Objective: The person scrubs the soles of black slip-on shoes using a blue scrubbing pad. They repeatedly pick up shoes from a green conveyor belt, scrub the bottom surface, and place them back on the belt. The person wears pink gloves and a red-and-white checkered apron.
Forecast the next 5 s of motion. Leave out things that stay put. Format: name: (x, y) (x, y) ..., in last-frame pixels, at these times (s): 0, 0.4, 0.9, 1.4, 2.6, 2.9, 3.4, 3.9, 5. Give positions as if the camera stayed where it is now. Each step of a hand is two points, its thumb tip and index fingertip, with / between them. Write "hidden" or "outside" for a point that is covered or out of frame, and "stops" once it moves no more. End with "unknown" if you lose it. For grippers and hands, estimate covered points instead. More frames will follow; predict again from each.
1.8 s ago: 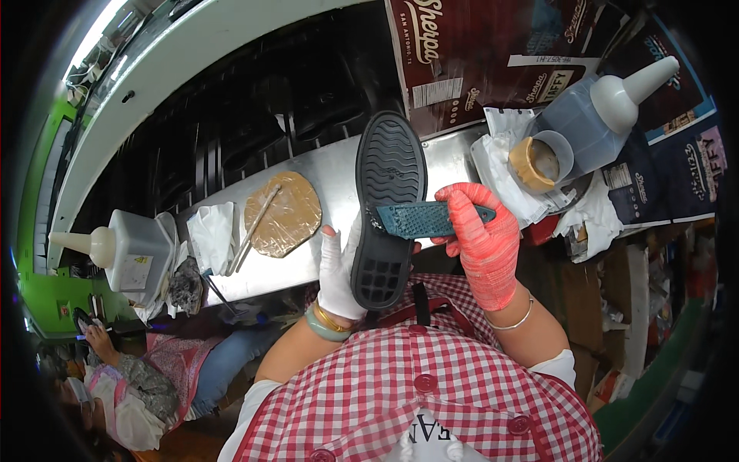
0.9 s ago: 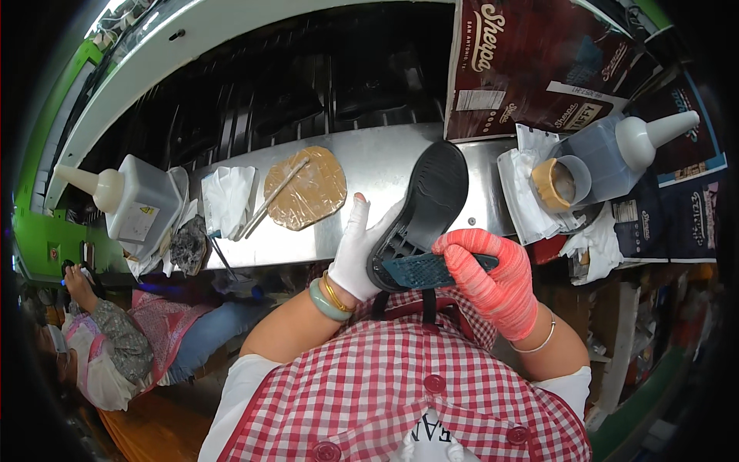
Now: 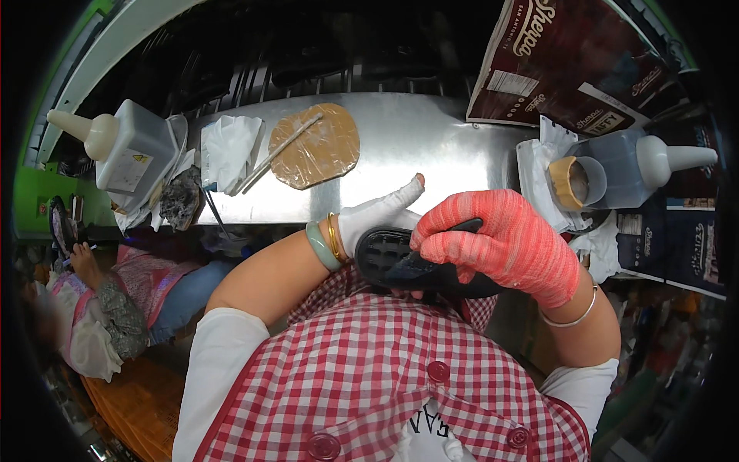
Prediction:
blue scrubbing pad: (425, 256) (478, 256) (604, 193) (592, 201) (530, 157) (517, 170) (465, 211) (433, 237) (399, 187)
black shoe sole: (425, 266) (429, 256) (381, 164) (384, 183) (416, 168) (417, 170) (412, 164) (417, 181) (376, 212)
left hand: (414, 172)/(452, 238) (409, 171)/(439, 244) (366, 167)/(394, 149) (353, 185)/(401, 196) (409, 230)/(447, 200) (405, 217)/(447, 196) (376, 178)/(433, 179) (361, 167)/(426, 173) (346, 197)/(369, 178)
right hand: (432, 246)/(424, 240) (498, 256)/(487, 250) (623, 193)/(616, 189) (614, 199)/(604, 197) (568, 155)/(546, 143) (554, 159)/(531, 156) (496, 199)/(477, 196) (458, 220)/(440, 217) (405, 167)/(398, 175)

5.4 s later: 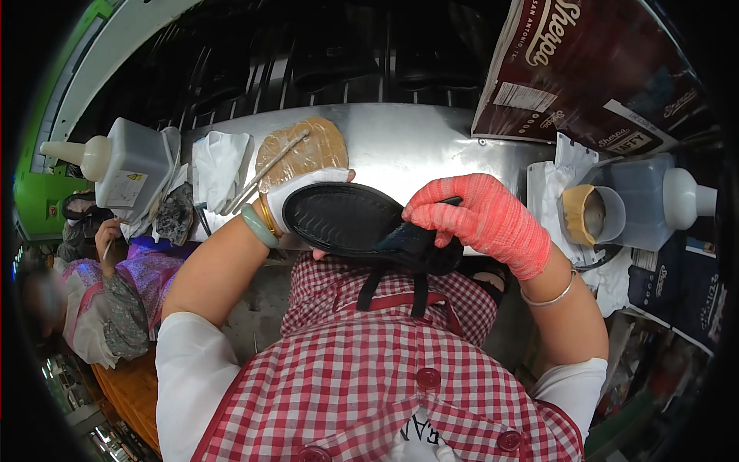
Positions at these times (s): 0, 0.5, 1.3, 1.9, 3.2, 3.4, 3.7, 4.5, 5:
blue scrubbing pad: (411, 233) (467, 230) (415, 300) (490, 192) (438, 186) (433, 176) (436, 179) (613, 233) (592, 241)
black shoe sole: (369, 228) (381, 230) (371, 230) hidden outside outside outside outside hidden
black shoe sole: hidden hidden hidden (123, 25) (123, 25) (104, 27) hidden (396, 204) (398, 195)
left hand: (334, 189)/(352, 181) (335, 213)/(360, 198) (320, 202)/(360, 224) unknown
right hand: (419, 215)/(414, 216) (491, 235)/(479, 223) (441, 347)/(449, 315) (488, 255)/(507, 236) (425, 228)/(420, 198) (422, 222)/(420, 191) (434, 228)/(445, 202) (629, 241)/(623, 230) (626, 247)/(613, 237)

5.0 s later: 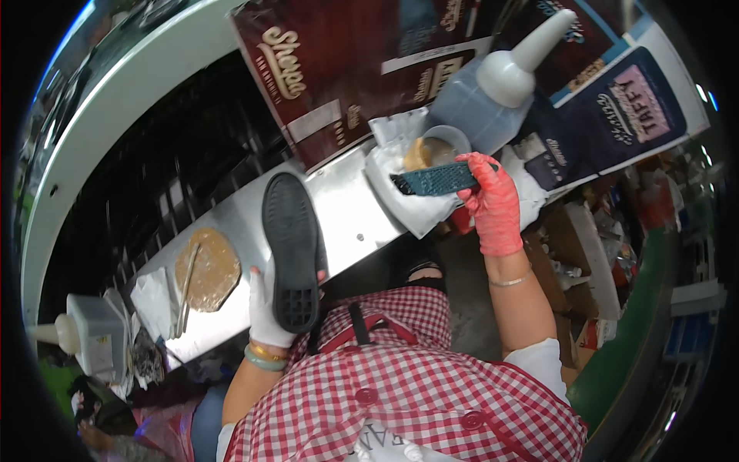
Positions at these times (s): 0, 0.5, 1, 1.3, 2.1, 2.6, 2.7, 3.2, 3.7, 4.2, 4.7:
blue scrubbing pad: (441, 179) (311, 252) (308, 300) (309, 317) (285, 344) (301, 337) (318, 328) (457, 166) (457, 163) (335, 256) (304, 261)
black shoe sole: (293, 252) (298, 251) (293, 242) (303, 243) (339, 320) (344, 318) (344, 317) (239, 208) (280, 262) (284, 234) (281, 239)
left hand: (248, 266)/(294, 251) (232, 280)/(290, 251) (231, 272)/(276, 238) (235, 272)/(284, 241) (268, 266)/(339, 280) (263, 265)/(341, 300) (260, 264)/(339, 304) (210, 267)/(231, 231) (245, 288)/(283, 277) (248, 282)/(297, 250) (256, 305)/(295, 257)
right hand: (475, 159)/(460, 161) (334, 225)/(324, 227) (326, 287)/(318, 282) (325, 305)/(316, 298) (274, 323)/(281, 322) (306, 327)/(306, 324) (329, 317)/(324, 316) (493, 154)/(479, 150) (473, 149)/(466, 149) (372, 223)/(352, 224) (335, 237)/(319, 233)

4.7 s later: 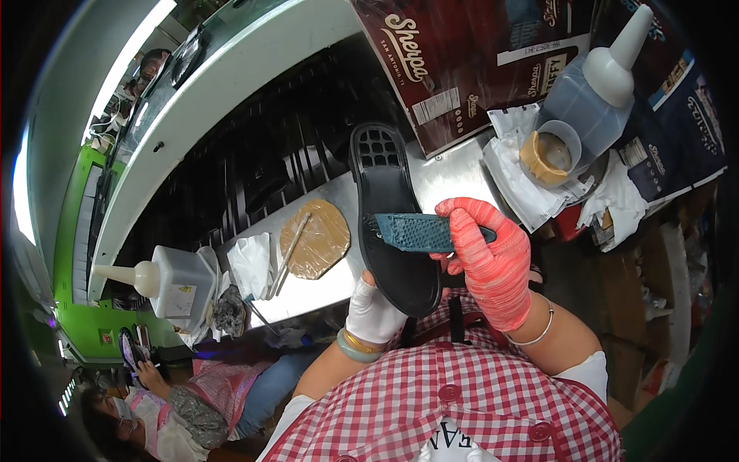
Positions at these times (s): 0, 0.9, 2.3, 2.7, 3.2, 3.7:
blue scrubbing pad: (424, 232) (419, 242) (348, 272) (368, 258) (407, 249) (361, 263)
black shoe sole: (393, 219) (392, 219) (370, 275) (375, 270) (378, 269) (381, 273)
left hand: (365, 272)/(409, 234) (360, 268)/(406, 237) (340, 246)/(373, 263) (337, 244)/(365, 269) (332, 242)/(355, 258) (353, 242)/(379, 253)
right hand: (457, 212)/(440, 208) (447, 222)/(432, 223) (345, 251)/(348, 257) (364, 241)/(368, 247) (410, 229)/(410, 236) (402, 284)/(386, 265)

